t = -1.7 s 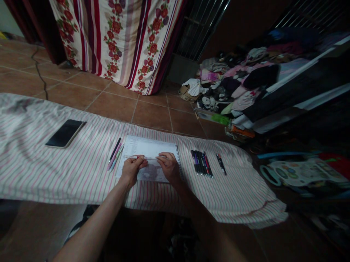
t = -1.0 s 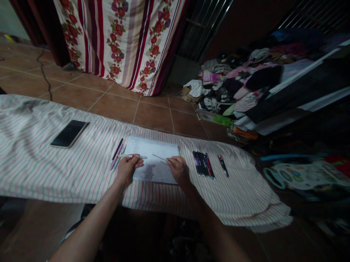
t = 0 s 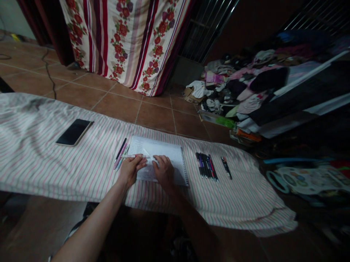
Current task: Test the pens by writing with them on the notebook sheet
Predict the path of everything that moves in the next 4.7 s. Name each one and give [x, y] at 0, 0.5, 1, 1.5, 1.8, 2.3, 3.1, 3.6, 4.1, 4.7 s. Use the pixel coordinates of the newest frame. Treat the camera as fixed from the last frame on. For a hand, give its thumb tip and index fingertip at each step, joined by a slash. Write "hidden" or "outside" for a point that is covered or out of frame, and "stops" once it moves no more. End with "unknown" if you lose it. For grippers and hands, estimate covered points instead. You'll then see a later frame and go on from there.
white pen barrel: [137, 156] [139, 157] [140, 156] [139, 160] [138, 160] [140, 158] [150, 160] [156, 163] [152, 165] [141, 157]
left hand: [143, 155]/[142, 157] [146, 156]/[146, 156] [142, 155]/[140, 155] [140, 154]/[142, 156] [139, 153]/[140, 156] [142, 153]/[142, 155] [141, 153]/[145, 154] [150, 166]/[153, 161] [153, 168]/[156, 165] [143, 157]/[145, 157]
right hand: [154, 161]/[153, 157] [155, 160]/[153, 157] [155, 159]/[154, 156] [142, 162]/[139, 160] [139, 163]/[137, 161] [154, 160]/[151, 158] [167, 162]/[165, 163] [172, 161]/[171, 163] [158, 162]/[158, 161] [152, 159]/[152, 159]

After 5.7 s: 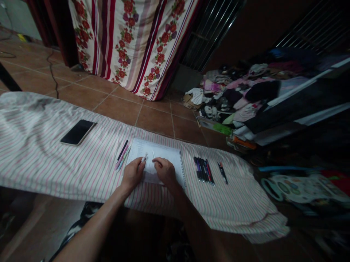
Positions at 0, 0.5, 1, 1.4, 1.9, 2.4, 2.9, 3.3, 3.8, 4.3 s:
white pen barrel: [143, 162] [150, 188] outside outside outside outside outside outside outside outside
thin white ink refill: [154, 156] [191, 204] hidden hidden hidden hidden hidden hidden hidden hidden
left hand: [144, 162]/[146, 161] [153, 193]/[155, 186] outside/[164, 256] outside outside outside outside outside outside outside
right hand: [158, 163]/[152, 161] [187, 188]/[185, 178] outside outside unknown

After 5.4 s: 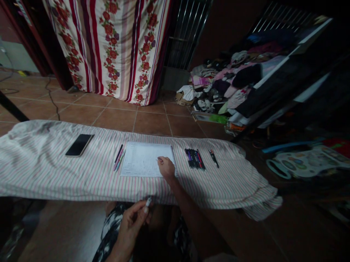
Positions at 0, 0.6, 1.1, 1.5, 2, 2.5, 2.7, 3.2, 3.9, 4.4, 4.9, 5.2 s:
white pen barrel: [146, 207] [144, 210] [149, 226] [151, 243] [149, 254] outside outside outside outside outside outside outside
left hand: [148, 207]/[153, 207] [146, 209]/[151, 209] [152, 227]/[156, 222] [155, 248]/[161, 237] outside/[159, 244] outside/[163, 258] outside outside/[160, 261] outside outside outside outside
right hand: [160, 161]/[158, 159] [160, 161]/[158, 160] [168, 172]/[168, 170] [173, 187]/[173, 180] [179, 217]/[174, 205] [180, 239]/[174, 217] [179, 250]/[178, 230] [179, 249]/[181, 222] [185, 254]/[182, 238] [190, 258]/[186, 239] [187, 247]/[190, 235] [190, 252]/[190, 239]

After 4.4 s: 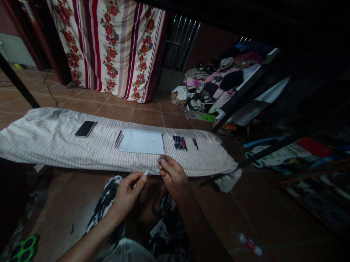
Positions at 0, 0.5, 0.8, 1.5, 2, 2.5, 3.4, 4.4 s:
right hand: [161, 160]/[161, 158] [161, 160]/[163, 157] [162, 160]/[163, 158] [159, 166]/[158, 161] [160, 166]/[160, 163] stops

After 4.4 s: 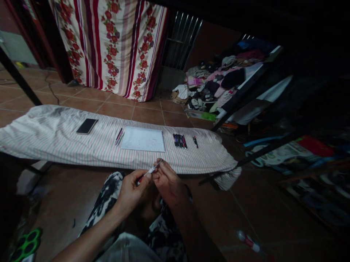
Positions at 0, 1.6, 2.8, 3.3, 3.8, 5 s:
white pen barrel: [147, 174] [146, 172] [142, 158] [143, 158] [144, 157] [141, 167]
small pen tip cone: hidden hidden [156, 139] [155, 139] [156, 139] [151, 153]
left hand: [151, 175]/[154, 175] [149, 173]/[153, 172] [144, 157]/[146, 162] unknown
right hand: [160, 163]/[159, 161] [154, 166]/[152, 162] [158, 143]/[155, 139] [157, 141]/[153, 140] [154, 140]/[153, 140] [153, 154]/[151, 151]

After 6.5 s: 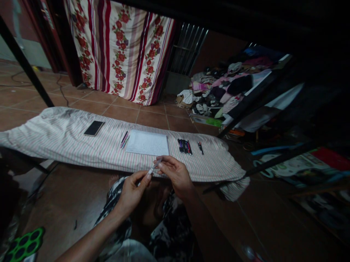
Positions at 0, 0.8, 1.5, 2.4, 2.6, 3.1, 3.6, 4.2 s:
right hand: [158, 164]/[157, 160] [155, 169]/[154, 164] [155, 170]/[153, 164] [155, 170]/[155, 167] [156, 171]/[154, 162] [156, 171]/[155, 163] [157, 171]/[155, 163] [157, 171]/[154, 166]

